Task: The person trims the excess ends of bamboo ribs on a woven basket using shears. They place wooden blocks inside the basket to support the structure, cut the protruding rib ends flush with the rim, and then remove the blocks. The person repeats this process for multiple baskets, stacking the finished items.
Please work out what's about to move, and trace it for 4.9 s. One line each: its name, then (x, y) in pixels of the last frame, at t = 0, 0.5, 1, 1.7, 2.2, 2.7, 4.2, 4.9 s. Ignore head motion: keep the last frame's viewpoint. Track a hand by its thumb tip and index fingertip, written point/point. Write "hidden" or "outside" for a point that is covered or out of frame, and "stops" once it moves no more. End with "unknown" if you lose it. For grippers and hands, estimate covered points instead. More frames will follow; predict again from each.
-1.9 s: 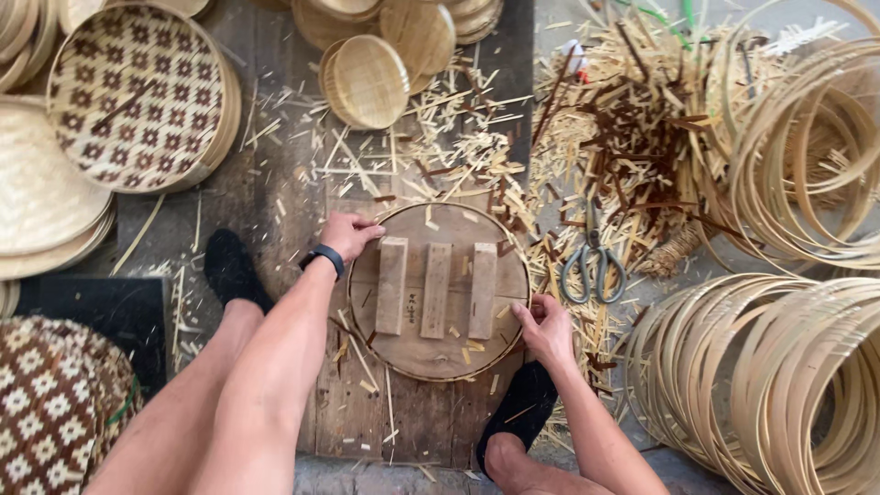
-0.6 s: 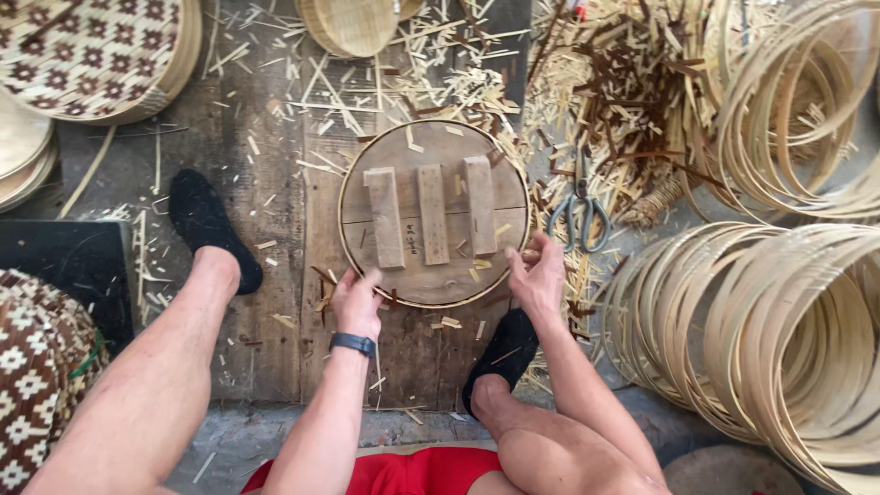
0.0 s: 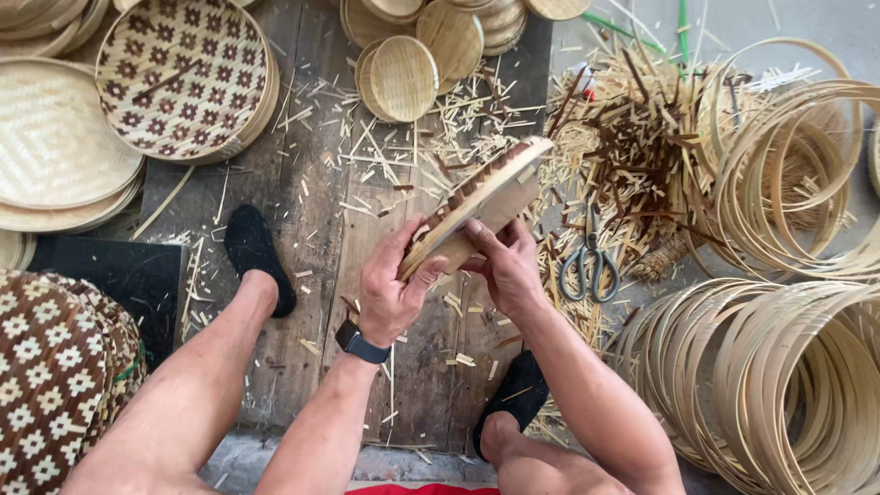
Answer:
round wooden mold with three blocks: (484, 217) (528, 303) (516, 246) hidden hidden hidden (466, 225) (466, 225)
patterned woven bamboo tray: (470, 201) (477, 211) (409, 228) (494, 240) (464, 255) (463, 254) (118, 17) (133, 32)
left hand: (440, 264)/(420, 216) (383, 191)/(384, 156) (303, 140)/(326, 153) (503, 340)/(513, 293) (462, 360)/(479, 333) (442, 361)/(460, 335) (228, 137)/(234, 113) (234, 144)/(239, 122)
right hand: (473, 221)/(479, 206) (585, 320)/(556, 288) (547, 288)/(509, 278) (536, 331)/(531, 340) (568, 287)/(589, 265) (592, 197)/(589, 196) unknown

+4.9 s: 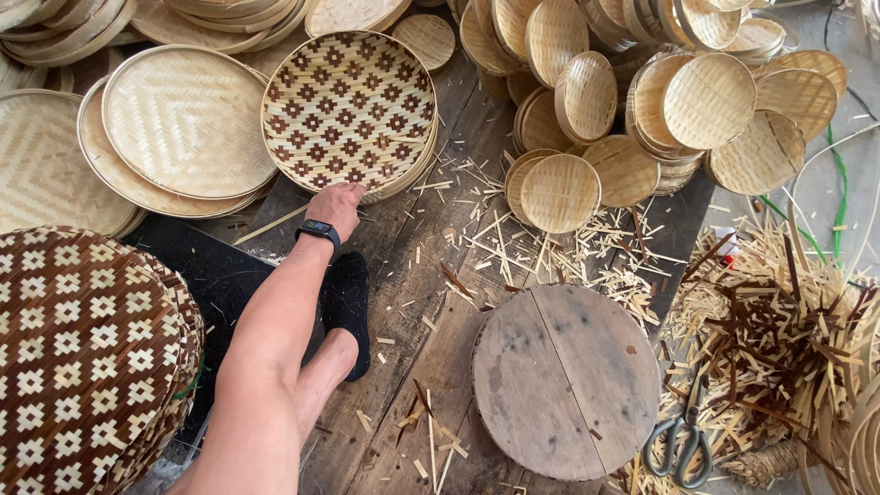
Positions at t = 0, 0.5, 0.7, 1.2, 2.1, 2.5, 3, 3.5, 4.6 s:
patterned woven bamboo tray: (349, 111) (340, 121) (327, 129) stops
brown patterned woven mat: (69, 364) (69, 364) (69, 364) (23, 374) (3, 372) outside outside outside (514, 373)
left hand: (348, 206)/(361, 189) (362, 202)/(388, 186) (325, 231)/(351, 201) (154, 435)/(69, 404) (40, 446)/(45, 460) outside outside outside (430, 346)/(400, 320)

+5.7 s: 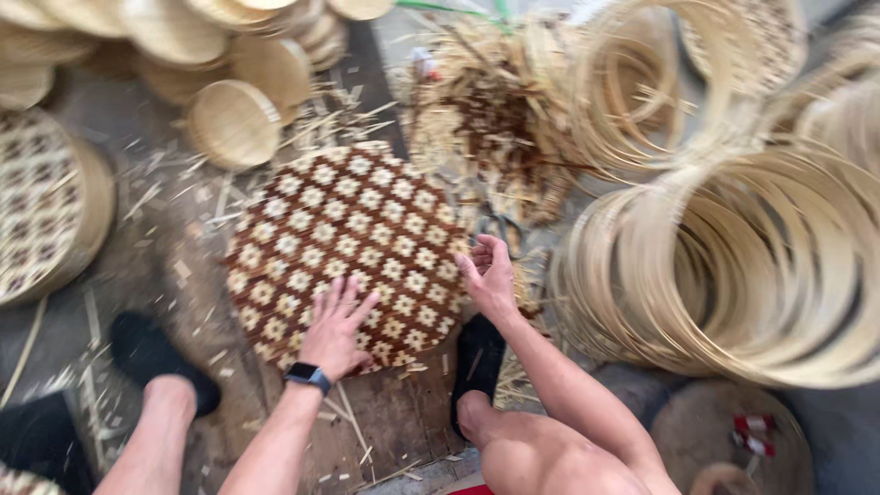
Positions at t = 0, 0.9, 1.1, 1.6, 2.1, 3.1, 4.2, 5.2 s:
thin bamboo hoop: hidden outside outside (602, 58) (415, 288) (406, 299) (421, 353) (413, 348)
left hand: (367, 359)/(376, 292) (354, 355)/(360, 281) (357, 354)/(361, 281) (318, 177)/(349, 164) (257, 246)/(286, 272) (256, 268)/(291, 290) (271, 267)/(287, 306) (295, 257)/(322, 286)
right hand: (460, 258)/(480, 239) outside outside (624, 283)/(620, 273) (362, 198)/(409, 124) (368, 170)/(432, 182) (327, 258)/(401, 226) (361, 230)/(414, 212)

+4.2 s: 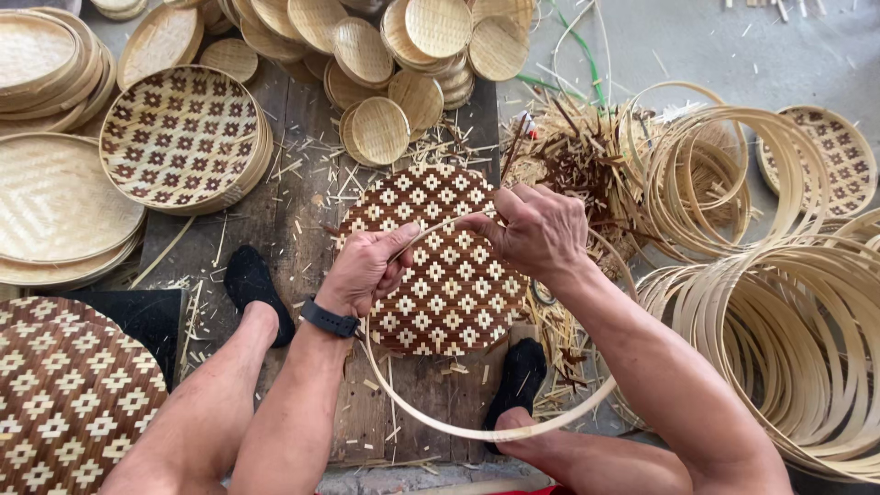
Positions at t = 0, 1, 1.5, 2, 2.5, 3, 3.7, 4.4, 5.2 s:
thin bamboo hoop: (500, 326) (491, 324) (494, 337) (477, 300) (437, 227) (433, 207) (404, 196) (448, 229) (446, 300)
left hand: (408, 226)/(406, 260) (427, 225)/(436, 254) (423, 228)/(426, 260) (400, 227)/(409, 255) (314, 207)/(331, 239) (306, 210)/(314, 203) (269, 215)/(291, 246) (457, 300)/(450, 293) (338, 240)/(345, 262)
right hand: (463, 225)/(515, 224) (486, 217)/(521, 222) (456, 234)/(500, 245) (525, 197)/(548, 228) (592, 189)/(542, 204) (548, 208)/(530, 212) (527, 219)/(519, 202) (553, 207)/(527, 210) (539, 226)/(545, 261)

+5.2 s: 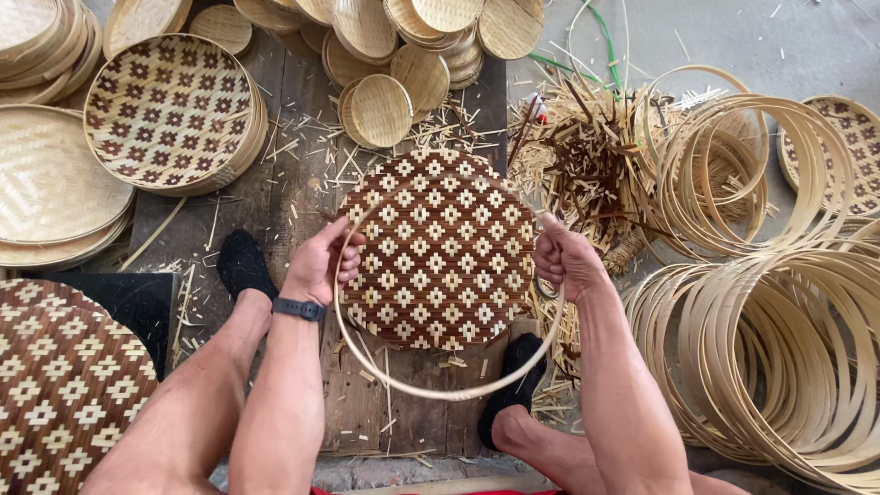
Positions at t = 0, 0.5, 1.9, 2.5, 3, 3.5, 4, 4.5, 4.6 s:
thin bamboo hoop: (451, 286) (440, 251) (437, 244) (437, 240) (434, 237) (440, 247) (438, 248) (440, 256) (441, 262)
left hand: (340, 219)/(347, 242) (327, 202)/(344, 222) (360, 257)/(354, 249) (360, 260)/(353, 250) (368, 233)/(355, 215) (439, 185)/(436, 185) (435, 184)/(433, 185) (439, 192)/(440, 193) (444, 192)/(436, 201)
right hand: (552, 211)/(556, 247) (553, 217)/(537, 233) (511, 250)/(517, 248) (510, 243)/(515, 245) (437, 288)/(454, 240) (418, 330)/(420, 280) (405, 333)/(418, 282) (443, 229)/(451, 206) (461, 199)/(465, 185)

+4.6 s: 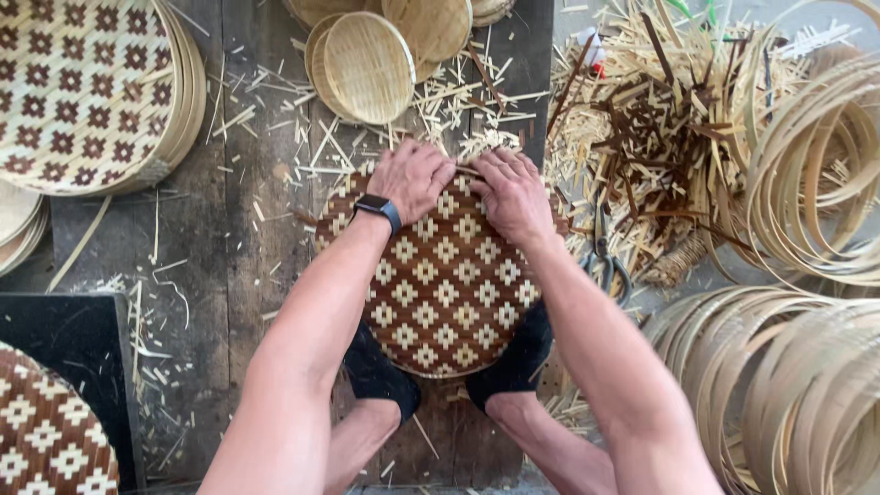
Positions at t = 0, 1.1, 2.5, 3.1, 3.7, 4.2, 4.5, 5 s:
round wooden mold with three blocks: hidden hidden hidden hidden hidden (447, 285) (450, 287) (465, 273)
brown patterned woven mat: (440, 261) (434, 266) (429, 257) (428, 233) (450, 225) (446, 288) (449, 290) (460, 276)
thin bamboo hoop: (443, 271) (435, 268) (429, 260) (428, 235) (451, 217) (446, 288) (449, 290) (460, 276)
left hand: (450, 163)/(439, 169) (433, 146)/(421, 165) (322, 196)/(324, 211) (315, 207)/(314, 207) (274, 240)/(298, 241) (374, 264)/(362, 262) (381, 267)/(351, 266) (443, 278)/(389, 251)
right hand: (473, 183)/(481, 160) (476, 145)/(476, 144) (469, 176)/(477, 167) (541, 272)/(551, 263) (634, 260)/(600, 242) (522, 276)/(541, 271) (519, 287)/(543, 297) (580, 332)/(595, 330)

